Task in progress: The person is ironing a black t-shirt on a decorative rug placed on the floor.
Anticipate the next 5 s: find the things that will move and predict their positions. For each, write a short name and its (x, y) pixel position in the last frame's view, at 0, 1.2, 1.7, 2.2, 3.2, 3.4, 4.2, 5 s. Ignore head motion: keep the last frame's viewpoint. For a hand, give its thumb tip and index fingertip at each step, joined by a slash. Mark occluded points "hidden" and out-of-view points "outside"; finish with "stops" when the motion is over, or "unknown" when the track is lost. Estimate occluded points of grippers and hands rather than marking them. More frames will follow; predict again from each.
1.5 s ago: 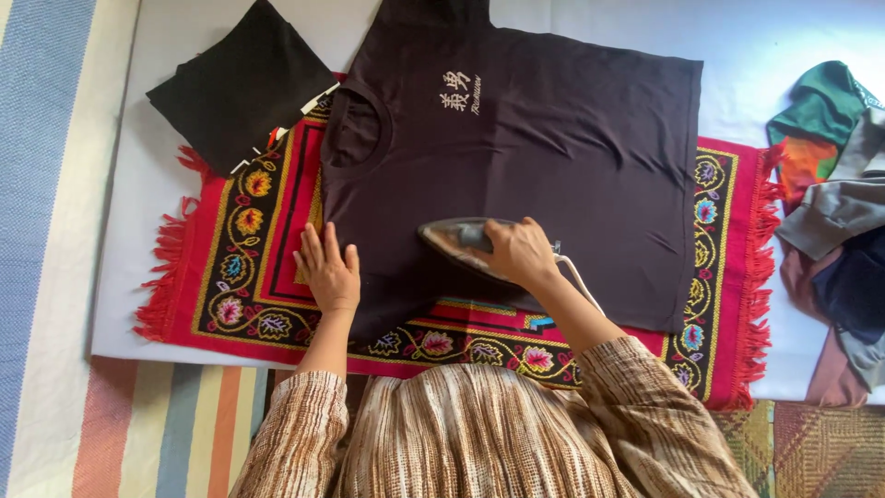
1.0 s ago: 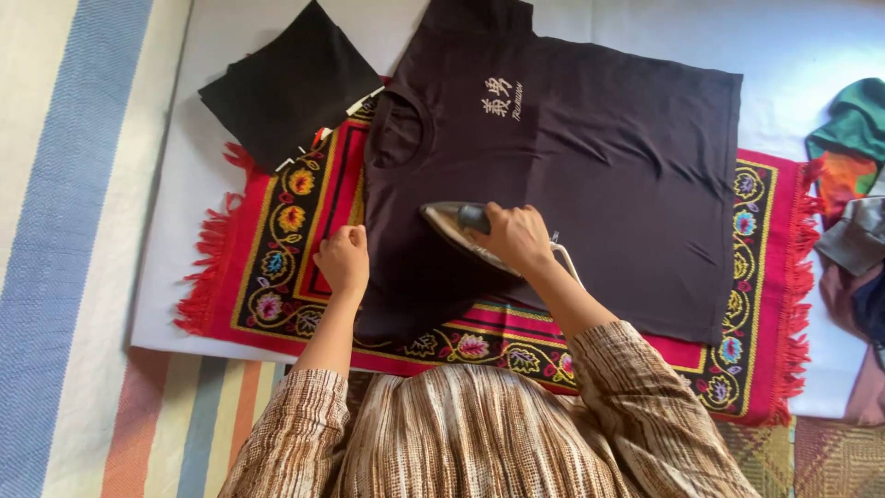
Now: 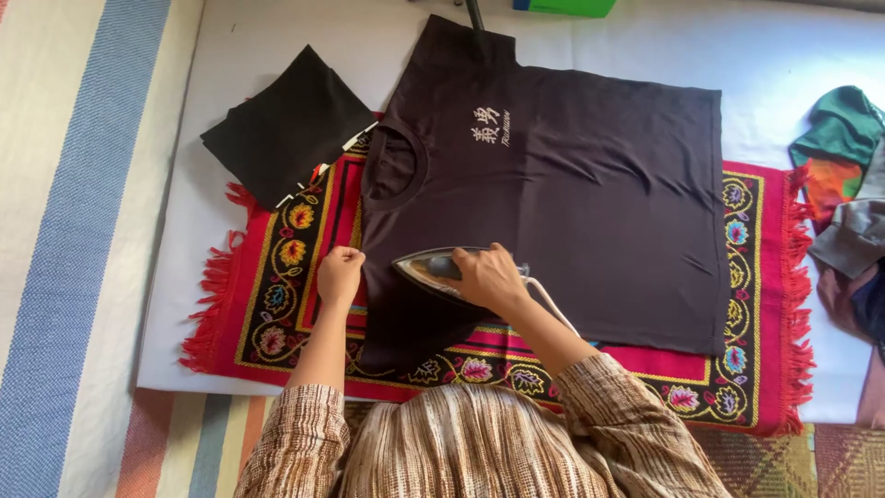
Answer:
clothes iron: (448, 274) (608, 262) (548, 222) (568, 199) (637, 263) (674, 245) (676, 271) (537, 292)
black t-shirt with white lettering: (536, 210) (513, 185) stops
left hand: (361, 254)/(356, 254) (463, 267)/(430, 224) (465, 279)/(429, 227) (466, 278)/(430, 227) (467, 275)/(430, 225) (468, 275)/(431, 224) (468, 273)/(430, 222) (433, 259)/(420, 229)
right hand: (438, 280)/(462, 264) (607, 249)/(636, 252) (542, 209)/(568, 205) (568, 182)/(593, 187) (645, 252)/(674, 259) (683, 234)/(708, 242) (680, 261)/(704, 270) (544, 304)/(550, 287)

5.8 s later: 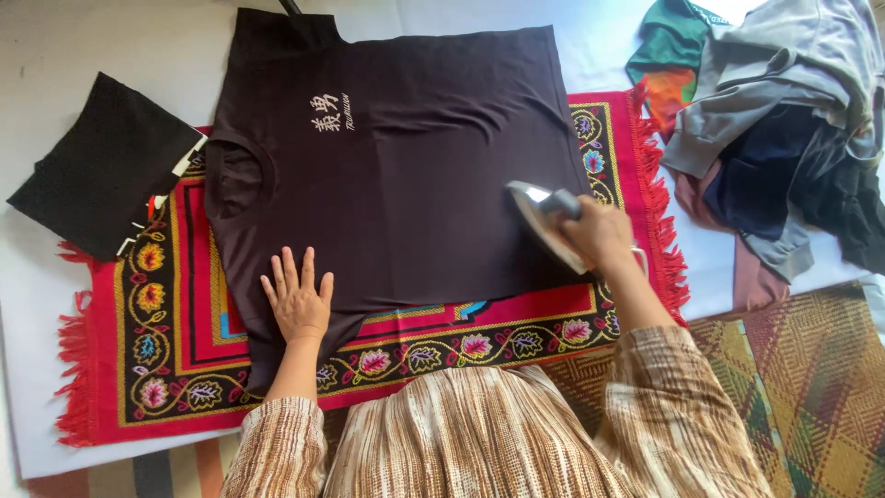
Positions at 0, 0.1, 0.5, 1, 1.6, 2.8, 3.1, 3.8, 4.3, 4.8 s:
clothes iron: (552, 224) (523, 232) (476, 206) (491, 174) (377, 220) (340, 253) (429, 202) (475, 157) (500, 166) (539, 159)
black t-shirt with white lettering: (394, 173) (394, 173) (394, 173) (394, 173) (393, 181) (412, 217) (404, 216) (389, 178) stops
left hand: (329, 272)/(308, 247) (328, 272)/(307, 247) (327, 273)/(306, 247) (321, 276)/(303, 248) (225, 243)/(200, 235) (220, 179)/(206, 187) (222, 169)/(205, 175) (381, 243)/(367, 211) (374, 238)/(363, 208) (373, 242)/(363, 211)
right hand: (555, 218)/(574, 213) (522, 227)/(545, 222) (474, 193)/(500, 194) (495, 161)/(517, 159) (369, 211)/(398, 200) (331, 252)/(362, 242) (428, 187)/(456, 196) (475, 135)/(503, 148) (502, 145)/(530, 156) (547, 144)/(571, 149)

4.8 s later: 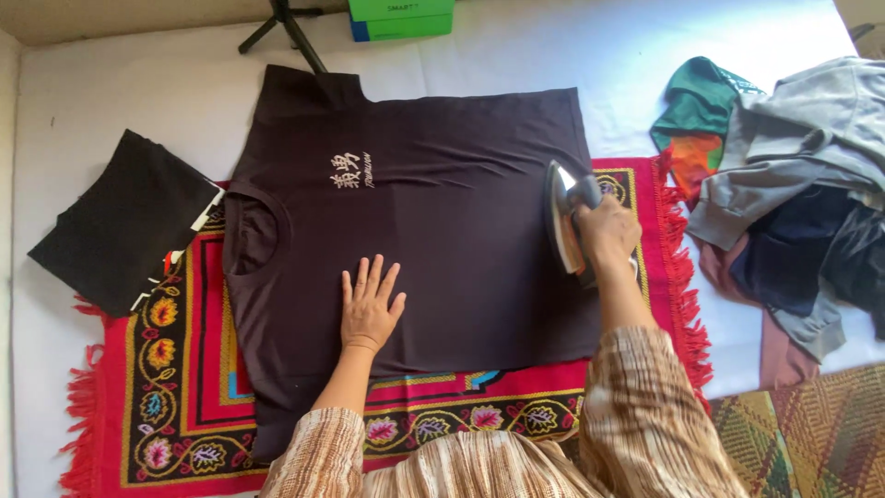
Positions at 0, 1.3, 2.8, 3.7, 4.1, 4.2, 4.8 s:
clothes iron: (571, 217) (564, 299) (591, 274) (520, 308) (598, 261) (581, 265) (445, 299)
left hand: (402, 295)/(395, 263) (397, 317)/(388, 287) (391, 322)/(382, 291) (388, 319)/(378, 289) (386, 318)/(374, 287) (386, 318)/(374, 287) (344, 324)/(324, 297)
right hand: (580, 204)/(603, 208) (572, 296)/(593, 294) (598, 269)/(615, 263) (520, 304)/(544, 298) (600, 250)/(619, 248) (587, 256)/(604, 251) (433, 300)/(460, 293)

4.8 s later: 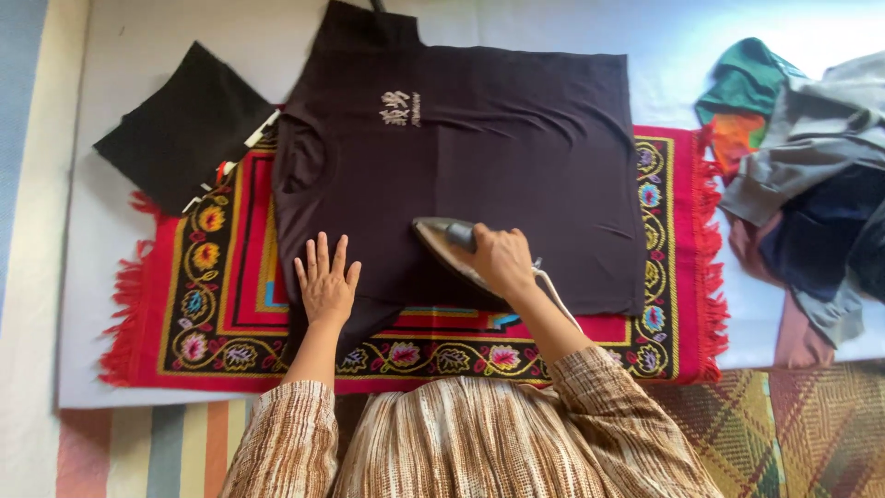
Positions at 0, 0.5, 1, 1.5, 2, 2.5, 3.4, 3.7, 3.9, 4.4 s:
clothes iron: (460, 250) (396, 239) (337, 253) (311, 266) (387, 259) (601, 243) (624, 231) (621, 253) (627, 271) (754, 207)
black t-shirt with white lettering: (449, 177) (449, 177) (455, 197) (456, 201) (456, 194) (448, 186) stops
left hand: (358, 263)/(342, 235) (332, 267)/(316, 241) (280, 248)/(278, 253) (279, 251)/(280, 258) (277, 250)/(273, 254) (268, 246)/(263, 250) (401, 251)/(379, 220) stops
right hand: (449, 249)/(476, 247) (399, 235)/(426, 229) (346, 247)/(376, 238) (332, 267)/(361, 252) (407, 253)/(436, 245) (610, 226)/(633, 234) (613, 216)/(632, 220) (611, 238)/(628, 239) (612, 251)/(633, 259) (720, 211)/(732, 201)

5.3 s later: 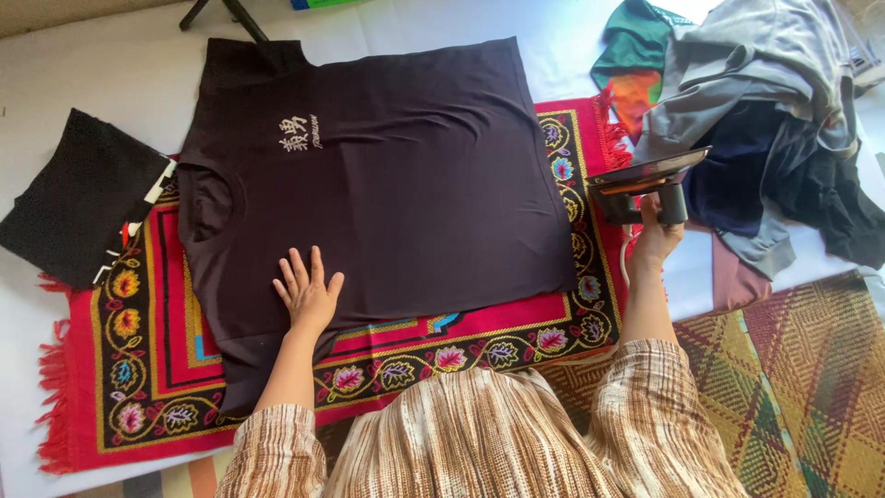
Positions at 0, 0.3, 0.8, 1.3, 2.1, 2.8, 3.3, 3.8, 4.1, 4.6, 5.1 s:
black t-shirt with white lettering: (368, 191) (368, 191) (369, 196) (378, 190) (381, 175) (377, 170) (377, 168) (382, 167) (381, 165) (396, 209) (402, 217)
left hand: (340, 275)/(313, 247) (340, 302)/(322, 270) (340, 348)/(333, 328) (266, 349)/(278, 331) (191, 191)/(198, 177) (215, 291)/(210, 282) (219, 282)/(195, 283) (220, 271)/(215, 271) (203, 265)/(203, 258) (209, 334)/(211, 321) (202, 346)/(203, 341)
right hand: (649, 197)/(657, 196) (632, 236)/(665, 232) (451, 314)/(451, 295) (546, 278)/(537, 265) (566, 176)/(568, 171) (577, 202)/(584, 195) (574, 213)/(590, 209) (576, 209)/(594, 195) (594, 193)/(610, 180) (613, 246)/(620, 234) (576, 246)/(582, 233)

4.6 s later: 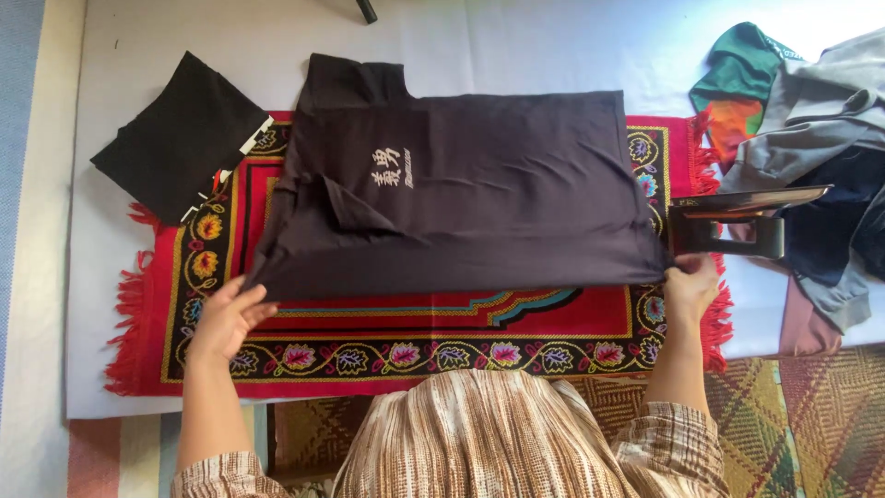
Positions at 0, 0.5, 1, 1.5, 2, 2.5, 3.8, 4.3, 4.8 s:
black t-shirt with white lettering: (454, 196) (457, 205) (454, 206) (459, 218) (468, 225) (462, 221) (448, 208) (452, 205) (462, 204)
left hand: (262, 287)/(264, 275) (251, 297)/(252, 292) (317, 254)/(318, 247) (320, 265)/(320, 259) (301, 268)/(291, 251) (306, 280)/(292, 255) (356, 268)/(351, 253) (366, 264)/(363, 247) (339, 214)/(338, 199)
right hand: (672, 270)/(681, 260) (632, 264)/(641, 252) (398, 234)/(395, 232) (390, 215)/(390, 205) (352, 220)/(350, 189) (374, 229)/(361, 222) (468, 235)/(456, 225) (466, 229)/(456, 223) (549, 177)/(541, 171)

